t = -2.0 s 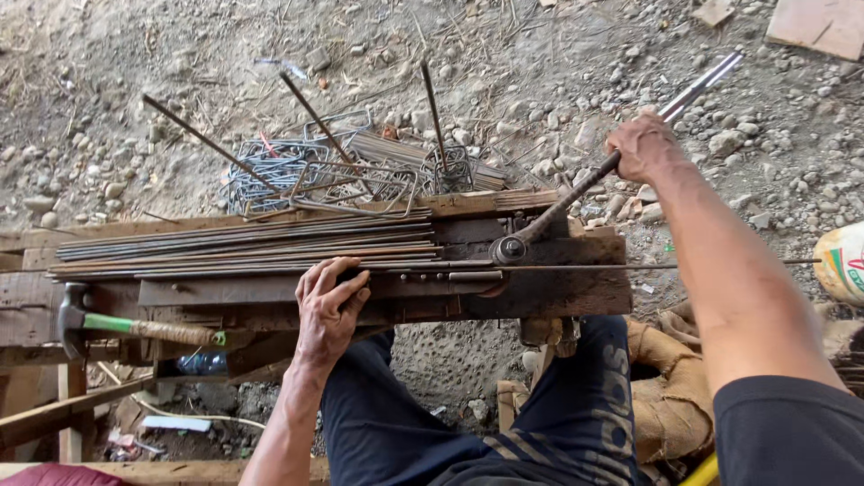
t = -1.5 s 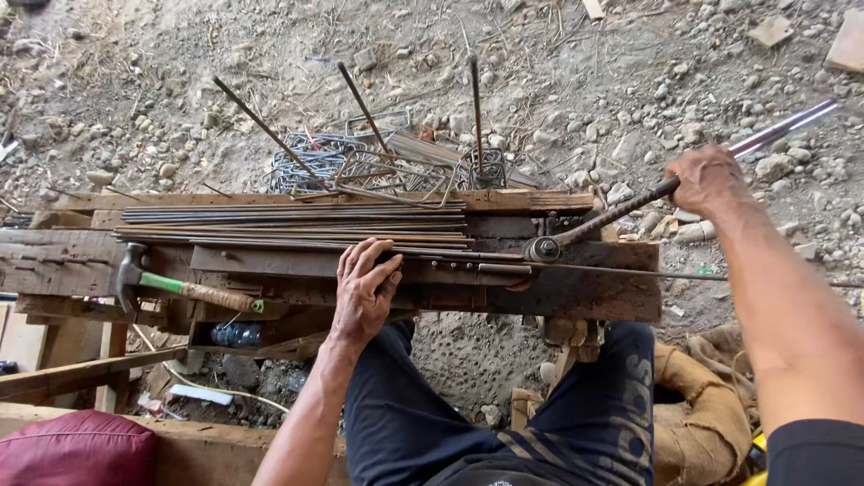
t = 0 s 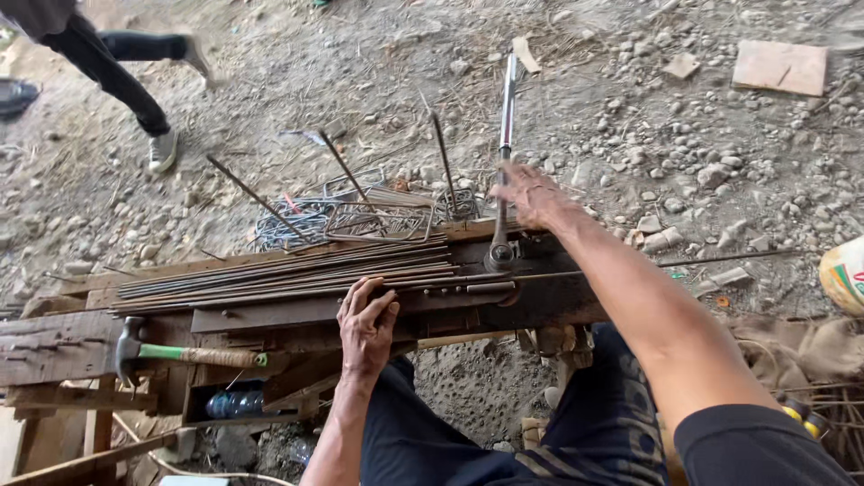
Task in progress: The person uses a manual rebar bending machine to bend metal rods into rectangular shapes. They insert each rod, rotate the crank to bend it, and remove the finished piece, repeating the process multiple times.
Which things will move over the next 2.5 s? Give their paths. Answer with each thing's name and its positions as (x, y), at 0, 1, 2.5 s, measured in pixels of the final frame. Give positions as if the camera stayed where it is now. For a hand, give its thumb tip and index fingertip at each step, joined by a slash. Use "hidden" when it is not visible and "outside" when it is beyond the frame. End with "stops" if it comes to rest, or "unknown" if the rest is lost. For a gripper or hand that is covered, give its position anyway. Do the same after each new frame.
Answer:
long steel bending lever: (506, 155) (501, 154) (635, 186)
thin steel rebar rod: (473, 282) (519, 277) (509, 277)
right hand: (524, 201)/(491, 182) (551, 281)/(546, 282) (631, 197)/(624, 198)

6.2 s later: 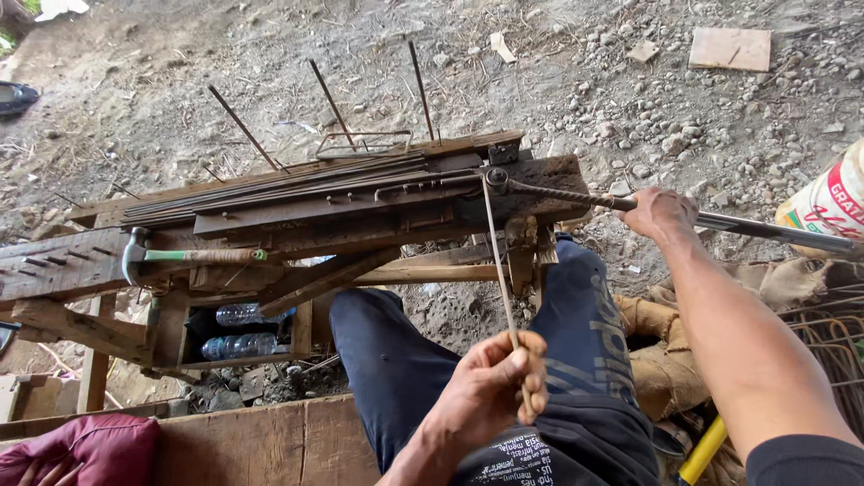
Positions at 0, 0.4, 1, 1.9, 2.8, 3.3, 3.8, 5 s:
long steel bending lever: (675, 213) (677, 214) (661, 195) (456, 74) (456, 74) (456, 74) (456, 74) (509, 79)
thin steel rebar rod: (497, 257) (495, 207) (494, 180) (445, 157) (449, 185) stops
left hand: (525, 354)/(540, 348) (505, 233)/(515, 235) (570, 266)/(574, 251) (406, 234)/(427, 230) (434, 250)/(429, 225) (435, 240)/(431, 217) (439, 247)/(434, 218) (440, 260)/(427, 227)
right hand: (678, 209)/(660, 213) (613, 218)/(630, 221) (583, 200)/(583, 183) (597, 203)/(584, 220) (556, 176)/(574, 188) (539, 177)/(546, 189) (535, 179)/(539, 191) (510, 134)/(503, 135)

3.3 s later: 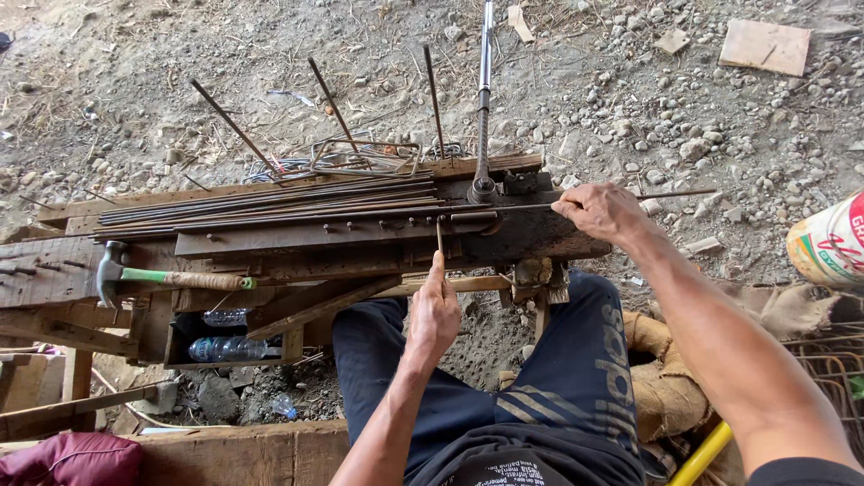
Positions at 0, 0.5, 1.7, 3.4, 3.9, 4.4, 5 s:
long steel bending lever: (485, 94) (485, 94) (541, 94) (667, 172) (695, 262) (699, 280) (702, 307)
left hand: (445, 282)/(442, 251) (448, 287)/(444, 251) (447, 296)/(435, 257) (440, 318)/(437, 250) (444, 319)/(434, 253) (445, 312)/(443, 287) (442, 313)/(446, 288)
right hand: (561, 206)/(568, 218) (558, 208)/(560, 220) (532, 147)/(523, 146) (682, 161)/(690, 155) (652, 269)/(668, 272) (650, 277)/(667, 281) (647, 295)/(666, 302)

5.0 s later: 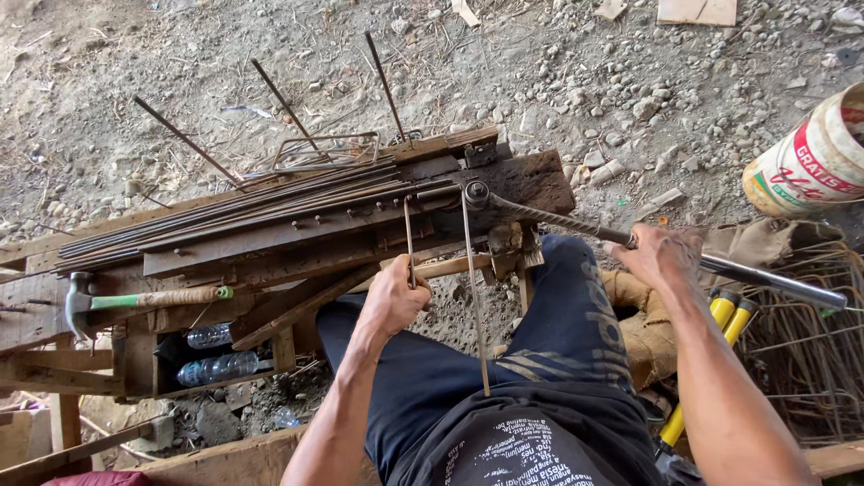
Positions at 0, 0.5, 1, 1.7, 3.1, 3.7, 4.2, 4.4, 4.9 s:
long steel bending lever: (659, 246) (657, 231) (653, 204) (653, 204) (653, 204) (653, 204) (653, 204) (423, 60) (560, 93)
thin steel rebar rod: (435, 193) (433, 193) (436, 195) (435, 192) (385, 234) (387, 225) stops
left hand: (419, 294)/(421, 270) (419, 295)/(416, 269) (423, 303)/(409, 269) (430, 309)/(418, 274) (361, 259)/(348, 236) (357, 239)/(348, 215) (359, 247)/(350, 221) stops
right hand: (613, 248)/(632, 251) (608, 237)/(632, 231) (636, 200)/(628, 159) (557, 192)/(535, 174) (502, 177)/(487, 183) (495, 181)/(494, 213) (438, 100)/(429, 104) (465, 134)/(437, 116) (564, 111)/(553, 103)

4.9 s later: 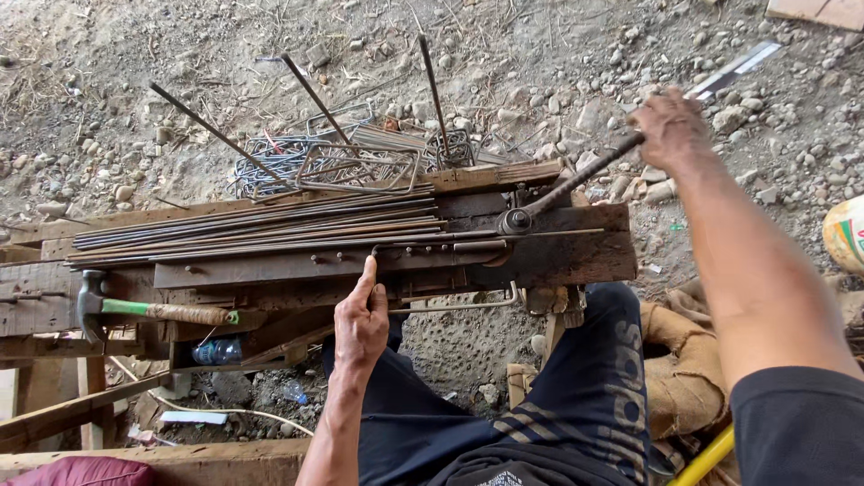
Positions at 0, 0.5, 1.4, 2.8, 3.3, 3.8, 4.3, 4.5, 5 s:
long steel bending lever: (647, 134) (652, 140) (725, 217) (727, 323) (731, 334) (733, 305) (730, 287) (733, 281) (734, 274)
thin steel rebar rod: (421, 271) (427, 272) (443, 279) (440, 287) (441, 280) (438, 277) (433, 275) (434, 274) (438, 226)
left hand: (379, 290)/(372, 258) (462, 295)/(460, 277) (507, 314)/(496, 312) (501, 315)/(489, 321) (502, 317)/(497, 314) (507, 317)/(504, 310) (407, 314)/(413, 253) (405, 304)/(423, 276) (447, 322)/(468, 259)
right hand: (642, 142)/(631, 129) (650, 158)/(637, 137) (741, 217)/(756, 223) (667, 315)/(701, 319) (672, 325)/(698, 333) (670, 298)/(705, 306) (673, 287)/(707, 289) (672, 277)/(704, 281) (675, 274)/(703, 275)

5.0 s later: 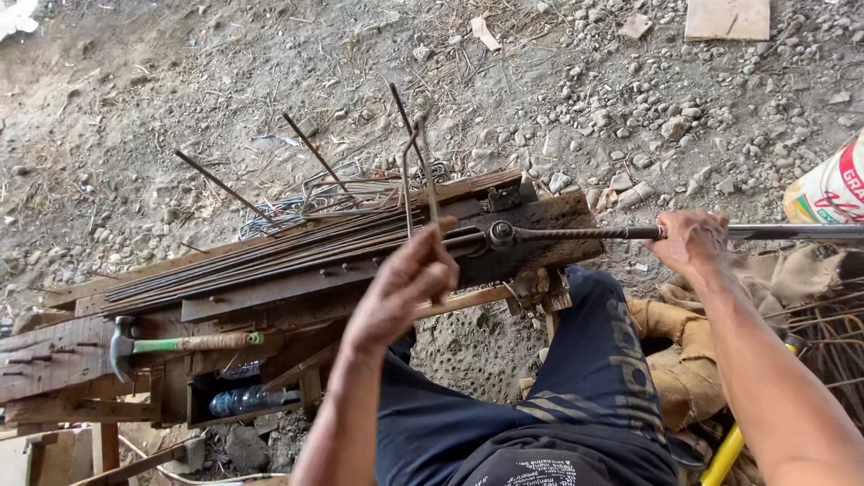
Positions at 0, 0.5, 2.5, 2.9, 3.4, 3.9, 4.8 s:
long steel bending lever: (689, 232) (685, 234) (595, 140) (591, 142) (594, 143) (651, 180) (696, 278)
thin steel rebar rod: (423, 196) (482, 272) (470, 296) (470, 297) (471, 300) (468, 292) (473, 298)
left hand: (439, 267)/(450, 223) (528, 336)/(509, 293) (524, 344)/(503, 299) (517, 287)/(431, 263) (506, 285)/(440, 261) (506, 283)/(439, 257) (515, 346)/(500, 329)
right hand: (645, 248)/(668, 244) (647, 248)/(671, 246) (598, 142)/(591, 151) (583, 133)/(574, 144) (581, 143)/(585, 153) (617, 196)/(643, 201) (645, 276)/(668, 281)

